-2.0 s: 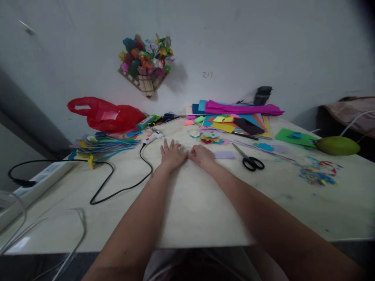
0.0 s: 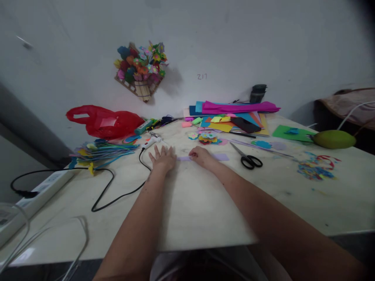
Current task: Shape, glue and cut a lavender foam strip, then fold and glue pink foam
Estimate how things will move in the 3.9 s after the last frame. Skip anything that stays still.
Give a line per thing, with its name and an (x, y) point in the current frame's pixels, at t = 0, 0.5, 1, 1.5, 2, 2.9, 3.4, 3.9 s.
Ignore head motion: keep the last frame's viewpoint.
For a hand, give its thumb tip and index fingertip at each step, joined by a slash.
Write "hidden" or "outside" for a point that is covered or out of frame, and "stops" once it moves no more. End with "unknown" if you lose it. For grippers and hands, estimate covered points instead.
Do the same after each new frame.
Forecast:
left hand: (176, 156)/(171, 148) (185, 152)/(187, 143) (187, 156)/(184, 149) (184, 153)/(185, 154) (187, 159)/(186, 159) stops
right hand: (192, 158)/(189, 157) (190, 158)/(185, 158) (198, 155)/(196, 156) (198, 158)/(197, 161) (198, 158)/(198, 161) (196, 158)/(194, 160) stops

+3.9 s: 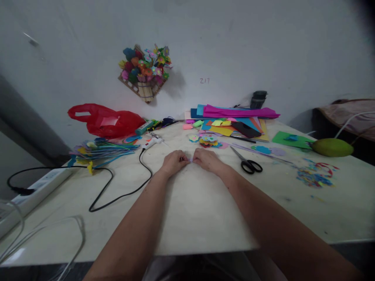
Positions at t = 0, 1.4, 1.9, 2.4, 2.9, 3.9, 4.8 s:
left hand: (188, 162)/(187, 162) (189, 159)/(186, 161) (188, 159)/(184, 161) (187, 159)/(183, 161) (186, 158)/(186, 154) (187, 159)/(184, 153) (194, 166)/(190, 160)

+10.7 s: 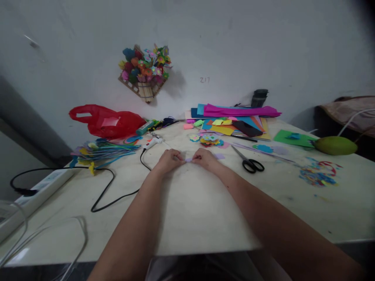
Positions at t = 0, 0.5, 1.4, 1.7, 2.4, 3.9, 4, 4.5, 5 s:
left hand: (185, 162)/(182, 161) (184, 161)/(181, 161) (180, 161)/(174, 153) (177, 158)/(171, 148) (186, 159)/(177, 148) (188, 147)/(185, 154) (186, 146)/(183, 153) (180, 143)/(178, 150) (171, 142)/(170, 148)
right hand: (193, 161)/(193, 161) (190, 159)/(193, 160) (189, 159)/(194, 160) (189, 159)/(194, 160) (190, 159)/(191, 154) (189, 154)/(192, 158) (188, 155)/(192, 159) (188, 160)/(191, 162) (188, 166)/(190, 169)

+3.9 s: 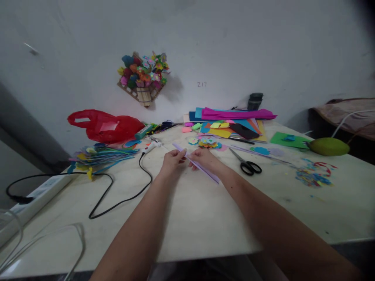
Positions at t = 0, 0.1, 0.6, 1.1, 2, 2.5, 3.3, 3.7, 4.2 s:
lavender foam strip: (195, 163) (193, 161) (189, 161) (182, 160) (179, 156) (177, 154) (174, 147) (177, 145) (185, 147)
left hand: (186, 150)/(184, 158) (185, 150)/(182, 157) (179, 147)/(177, 153) (170, 146)/(169, 151) (170, 145)/(169, 150) (174, 146)/(172, 151) (180, 147)/(178, 151) (183, 150)/(180, 151) (186, 154)/(186, 152)
right hand: (188, 157)/(190, 162) (187, 159)/(191, 163) (187, 164)/(190, 166) (187, 170)/(189, 173) (187, 169)/(187, 171) (188, 170)/(187, 172) (190, 163)/(188, 166) (187, 162)/(186, 166) (187, 151)/(190, 160)

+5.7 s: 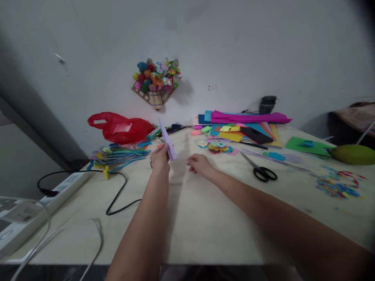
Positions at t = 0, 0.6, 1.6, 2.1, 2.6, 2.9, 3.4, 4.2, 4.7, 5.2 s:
lavender foam strip: (167, 140) (150, 139) (164, 136) (166, 132) (183, 153) (184, 160) (187, 161) (188, 162) (193, 160) (195, 160)
white hot glue gun: (162, 144) (159, 147) (164, 142) (171, 139) (198, 142) (218, 145) (217, 148) (218, 148) (226, 147) (227, 147)
left hand: (168, 143)/(166, 143) (152, 142)/(151, 143) (165, 138)/(163, 139) (165, 136)/(165, 135) (180, 156)/(180, 156) (179, 163)/(180, 163) (178, 163)/(179, 164) (178, 164)/(179, 164) (181, 163)/(182, 162) (183, 163)/(183, 163)
right hand: (188, 161)/(187, 162) (162, 146)/(161, 148) (168, 143)/(164, 145) (170, 144)/(171, 142) unknown

